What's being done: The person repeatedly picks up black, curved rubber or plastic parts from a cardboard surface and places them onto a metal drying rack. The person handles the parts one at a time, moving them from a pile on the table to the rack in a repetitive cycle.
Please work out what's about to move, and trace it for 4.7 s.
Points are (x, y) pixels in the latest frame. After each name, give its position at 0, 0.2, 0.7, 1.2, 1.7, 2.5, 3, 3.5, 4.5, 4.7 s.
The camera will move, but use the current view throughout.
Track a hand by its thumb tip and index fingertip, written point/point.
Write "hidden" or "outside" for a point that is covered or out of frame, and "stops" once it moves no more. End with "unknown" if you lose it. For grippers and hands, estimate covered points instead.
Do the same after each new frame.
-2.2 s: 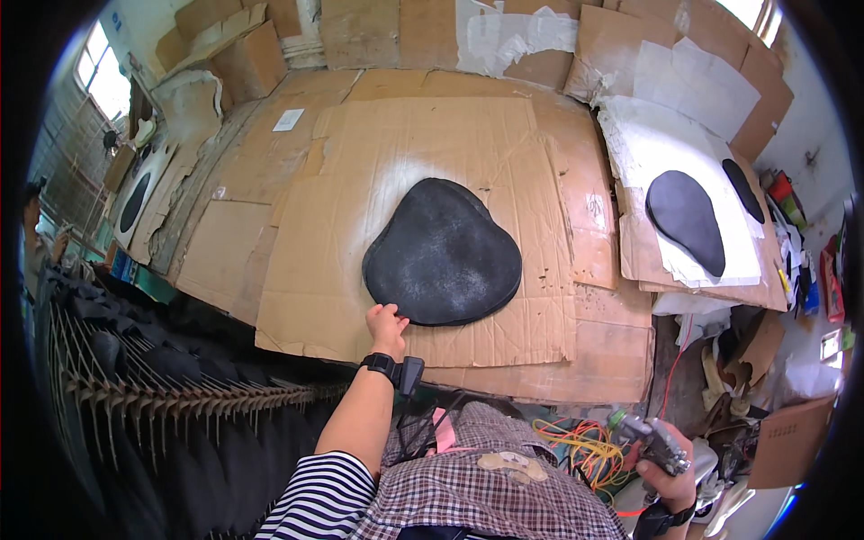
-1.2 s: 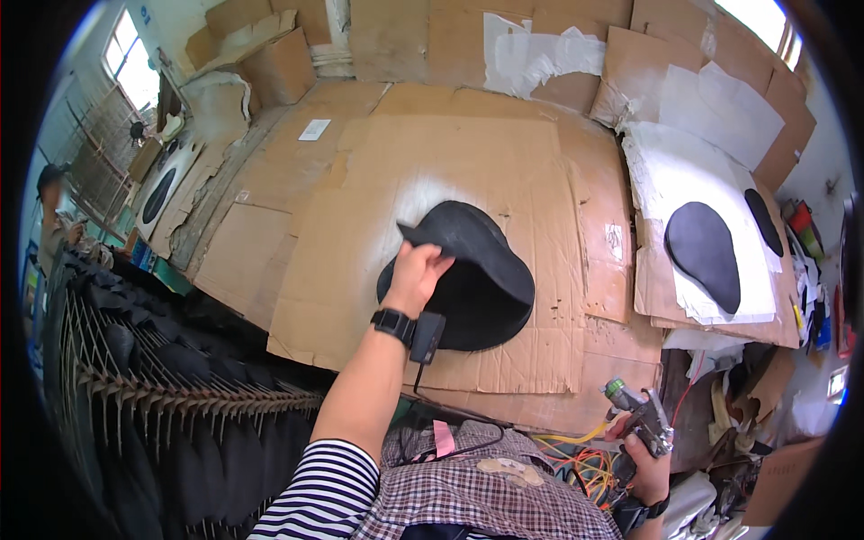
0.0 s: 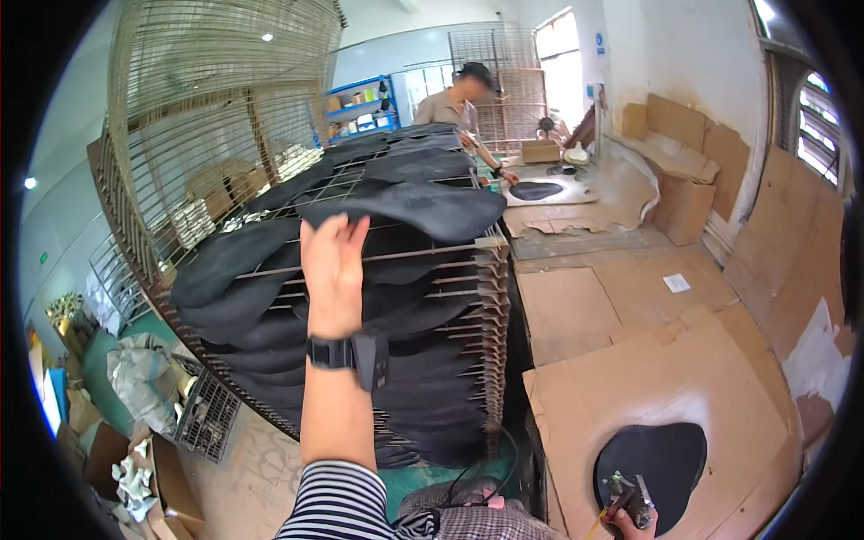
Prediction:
metal spray gun with green nozzle: (630, 501) (619, 494) (637, 529) outside outside outside outside (597, 526) hidden hidden
black saddle-shaped sheet: (412, 212) (401, 215) (445, 223) (445, 223) (445, 223) (445, 223) (445, 223) (445, 223) hidden hidden
left hand: (343, 216)/(321, 198) (331, 242)/(287, 228) (321, 250)/(296, 242) (610, 368)/(611, 375) (637, 422)/(627, 417) (633, 415)/(628, 411) (642, 404)/(641, 409) (569, 342)/(574, 333) (577, 420)/(574, 433) (609, 426)/(606, 440)
right hand: (618, 512)/(631, 486) (606, 506)/(616, 480) (623, 538)/(642, 511) outside outside outside outside (587, 535)/(587, 532) outside outside

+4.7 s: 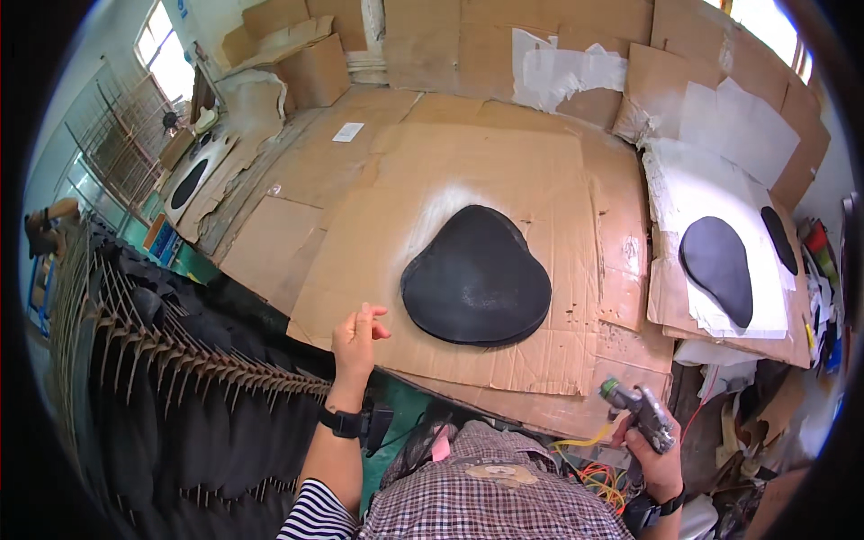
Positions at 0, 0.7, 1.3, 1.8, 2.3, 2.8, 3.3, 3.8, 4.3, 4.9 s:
metal spray gun with green nozzle: (643, 412) (627, 426) (574, 466) (615, 477) (600, 453) (614, 447) (595, 477) (639, 462) (638, 454) (604, 468)
black saddle-shaped sheet: (477, 279) (477, 279) (477, 279) (477, 279) (477, 279) (477, 279) (479, 280) (479, 279) (480, 274) (439, 171)
left hand: (364, 307)/(384, 315) (374, 333)/(373, 329) (378, 348)/(376, 344) (377, 351)/(376, 346) (393, 359)/(393, 355) (408, 339)/(407, 336) (421, 320)/(414, 310) (423, 310)/(421, 310) (439, 295)/(436, 288) (365, 115)/(367, 102)
right hand: (629, 433)/(635, 396) (605, 446)/(620, 411) (544, 483)/(570, 443) (586, 492)/(615, 457) (574, 467)/(581, 457) (583, 466)/(608, 426) (571, 497)/(595, 451) (610, 484)/(634, 443) (611, 475)/(634, 438) (580, 490)/(601, 447)

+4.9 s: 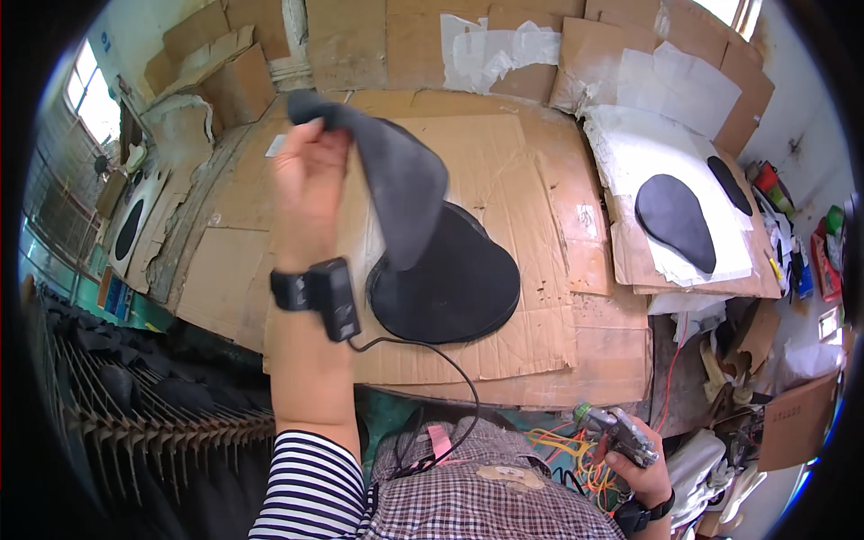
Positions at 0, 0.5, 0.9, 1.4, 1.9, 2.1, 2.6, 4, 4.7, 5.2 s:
metal spray gun with green nozzle: (620, 433) (625, 462) (635, 425) (616, 478) (625, 435) (633, 428) (617, 468) (526, 382) (375, 426) (390, 432)
black saddle-shaped sheet: (396, 175) (283, 309) (281, 331) (269, 329) (276, 326) (276, 328) (290, 319) hidden hidden hidden
left hand: (310, 127)/(310, 112) (191, 303)/(185, 278) (201, 319)/(196, 307) (210, 316)/(206, 305) (211, 331)/(205, 316) (215, 326)/(210, 313) (218, 320)/(213, 305) unknown
right hand: (605, 459)/(610, 415) (608, 490)/(613, 445) (613, 447)/(628, 406) (597, 503)/(609, 458) (605, 456)/(620, 414) (611, 457)/(625, 408) (601, 492)/(614, 443) (529, 402)/(514, 386) (380, 440)/(370, 421) (399, 445)/(381, 420)

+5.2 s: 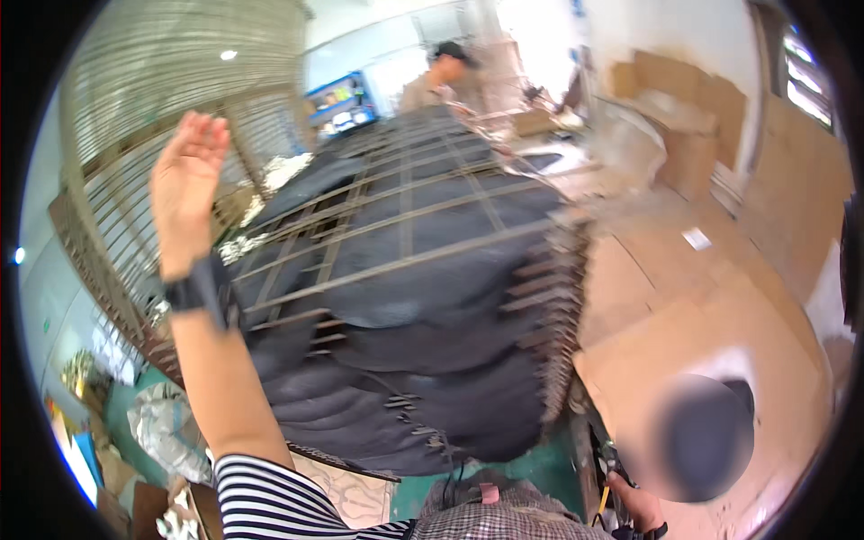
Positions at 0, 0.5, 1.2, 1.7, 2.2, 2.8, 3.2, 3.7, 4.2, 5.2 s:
metal spray gun with green nozzle: (614, 466) outside outside (687, 528) (619, 485) (612, 496) outside hidden outside hidden
black saddle-shaped sheet: (705, 437) (705, 437) (743, 412) (762, 314) (322, 170) (241, 287) hidden hidden hidden hidden
left hand: (185, 127)/(199, 116) (642, 407)/(642, 404) (734, 363)/(736, 363) (743, 233)/(745, 233) (192, 187)/(204, 177) (280, 378)/(248, 359) (602, 381)/(606, 376) (660, 399)/(664, 390) (631, 392)/(634, 384) (611, 398)/(613, 392)
right hand: (611, 477)/(618, 455) outside outside/(693, 537) outside/(682, 522) (608, 500)/(613, 475) (600, 512)/(608, 485) outside unknown

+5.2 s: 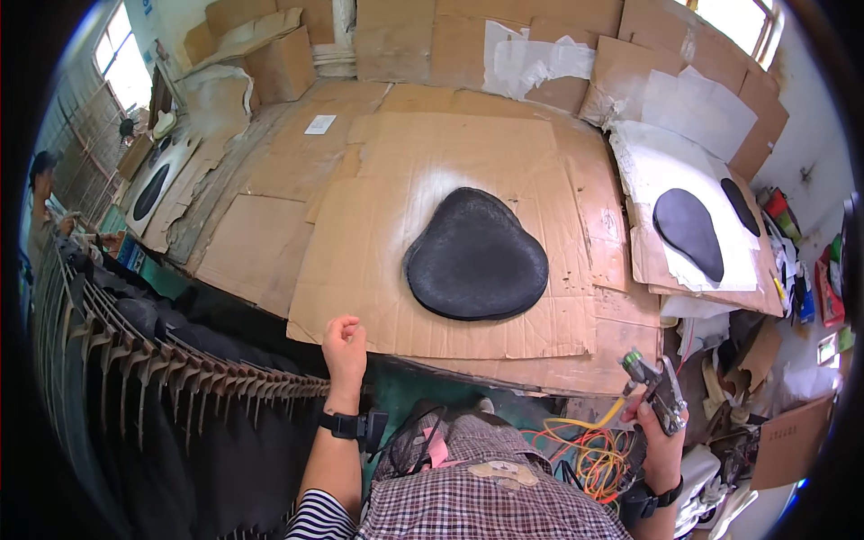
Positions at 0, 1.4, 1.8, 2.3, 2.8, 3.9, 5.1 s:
metal spray gun with green nozzle: (657, 390) (676, 361) (687, 382) (683, 376) (665, 388) (670, 386) (672, 371)
black saddle-shaped sheet: (477, 258) (487, 254) (489, 252) (491, 250) (510, 167) (337, 290) (347, 301)
left hand: (360, 331)/(356, 323) (427, 306)/(416, 300) (429, 300)/(426, 299) (443, 285)/(436, 281) (439, 110)/(435, 104) (239, 275)/(242, 255) (245, 285)/(247, 264)
right hand: (642, 403)/(644, 394) (663, 384)/(664, 352) (674, 401)/(675, 371) (672, 394)/(674, 365) (653, 410)/(658, 372) (656, 402)/(655, 392) (659, 391)/(660, 359)

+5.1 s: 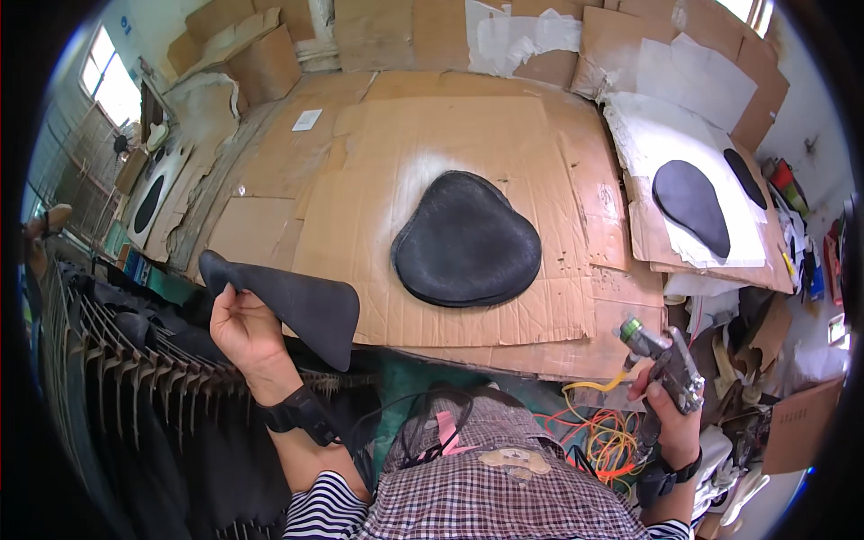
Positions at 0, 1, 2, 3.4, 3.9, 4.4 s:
metal spray gun with green nozzle: (667, 363) (667, 407) (566, 314) (466, 309) (634, 329) (628, 319)
black saddle-shaped sheet: (294, 304) (321, 286) (74, 104) hidden hidden hidden
black saddle-shaped sheet: (466, 242) (466, 242) (466, 242) (466, 242) (466, 242) (479, 226)
left hand: (225, 291)/(225, 270) (247, 267)/(248, 250) unknown
right hand: (651, 386)/(655, 349) (651, 433)/(658, 393) (567, 335)/(558, 331) (482, 336)/(466, 307) (627, 351)/(624, 318) (620, 341)/(617, 308)

